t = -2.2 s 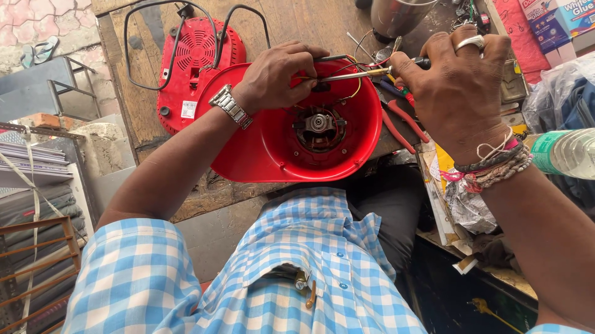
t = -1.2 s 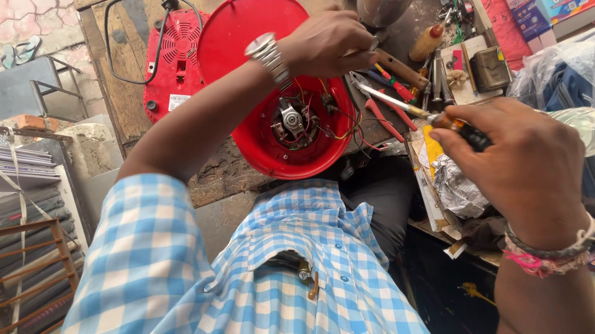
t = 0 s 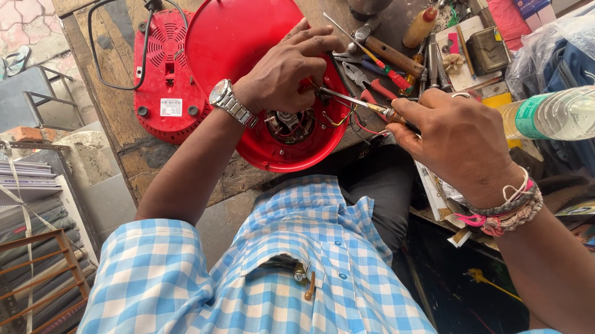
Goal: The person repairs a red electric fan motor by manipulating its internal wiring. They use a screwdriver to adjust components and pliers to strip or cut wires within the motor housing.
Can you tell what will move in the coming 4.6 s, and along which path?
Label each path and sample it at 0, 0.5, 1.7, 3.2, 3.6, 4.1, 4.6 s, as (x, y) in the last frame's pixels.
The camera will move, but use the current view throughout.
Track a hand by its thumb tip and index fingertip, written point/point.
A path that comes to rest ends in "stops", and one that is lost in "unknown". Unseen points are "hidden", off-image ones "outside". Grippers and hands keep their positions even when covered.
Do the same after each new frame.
screwdriver with black and amber handle: (381, 110) (373, 122) (431, 136) (371, 177) stops
yellow motor wire: hidden hidden hidden (261, 85) (271, 58) stops
left hand: (310, 93)/(309, 88) (309, 88)/(315, 74) (310, 50)/(303, 46) (238, 77)/(238, 62) (302, 93)/(290, 91) (263, 89)/(250, 90) (243, 109)/(237, 86)
right hand: (389, 131)/(398, 106) (383, 138)/(384, 134) (430, 156)/(438, 148) (372, 193)/(377, 187) stops

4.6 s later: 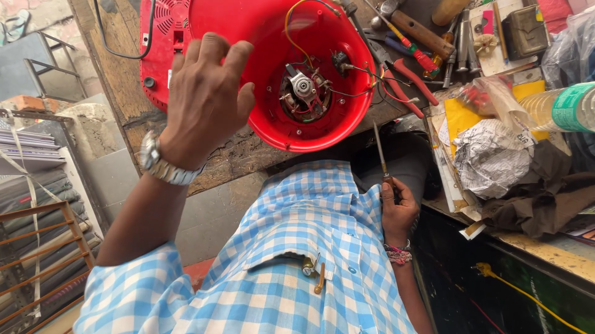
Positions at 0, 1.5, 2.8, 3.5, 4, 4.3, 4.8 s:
red plastic motor housing: (284, 60) (237, 87) (300, 122) stops
screwdriver with black and amber handle: (385, 169) (365, 84) (365, 84) (365, 84) hidden hidden hidden
left hand: (251, 89)/(245, 60) (325, 129)/(315, 132) (286, 180)/(288, 143) (286, 177)/(290, 138) (311, 201)/(307, 172) (341, 214)/(344, 195) (221, 90)/(230, 78)
right hand: (385, 184)/(391, 179) (339, 146)/(343, 140) (435, 160)/(440, 157) (461, 156)/(464, 144) (501, 147)/(516, 127) (511, 93)/(534, 73) (496, 89)/(514, 76)

